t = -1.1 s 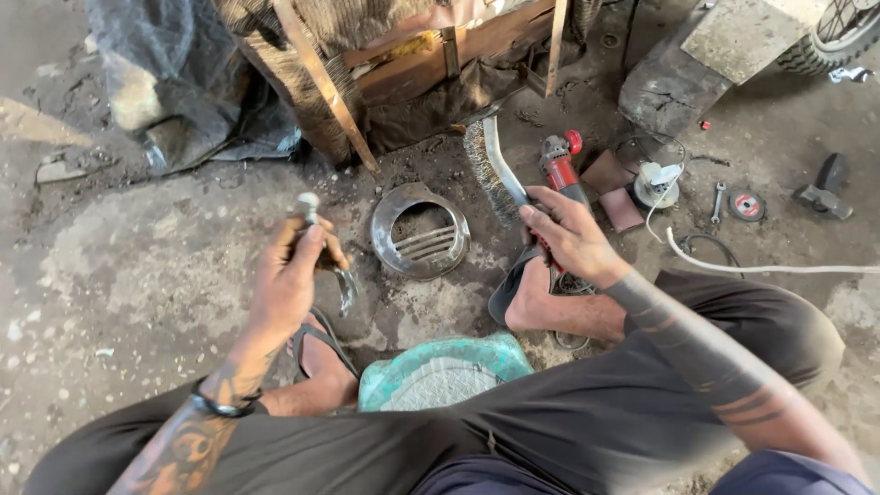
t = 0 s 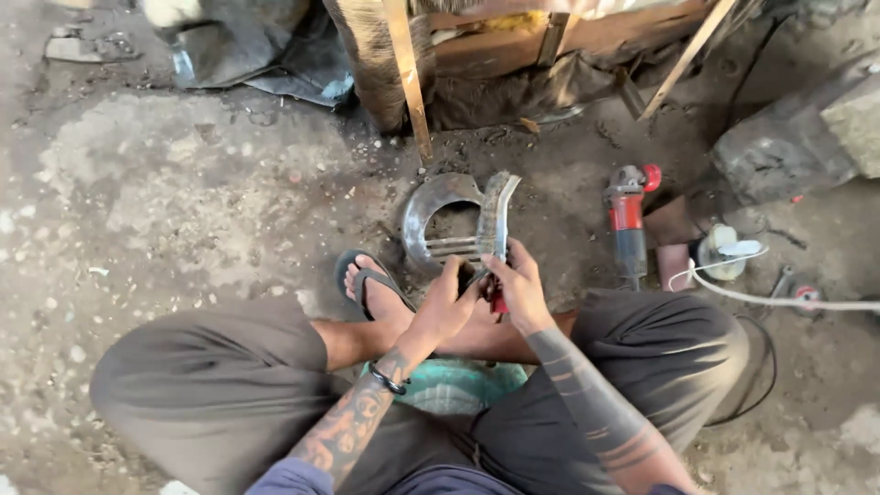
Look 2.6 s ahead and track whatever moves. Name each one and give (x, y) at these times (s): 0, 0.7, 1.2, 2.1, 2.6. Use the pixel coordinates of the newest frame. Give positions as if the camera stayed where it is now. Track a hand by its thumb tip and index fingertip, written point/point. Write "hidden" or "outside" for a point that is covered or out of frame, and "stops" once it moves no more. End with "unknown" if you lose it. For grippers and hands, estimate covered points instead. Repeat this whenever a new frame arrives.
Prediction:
wire brush with red handle: (496, 241) (560, 207) (488, 226) (493, 241) (509, 227)
metal lever with ball end: (474, 279) (440, 229) (433, 238) (445, 248) (431, 232)
left hand: (475, 279)/(472, 271) (452, 264)/(452, 257) (432, 244)/(435, 261) (440, 255)/(436, 254) (430, 254)/(427, 266)
right hand: (484, 262)/(488, 244) (559, 224)/(557, 212) (508, 239)/(503, 220) (507, 262)/(499, 242) (518, 245)/(513, 228)

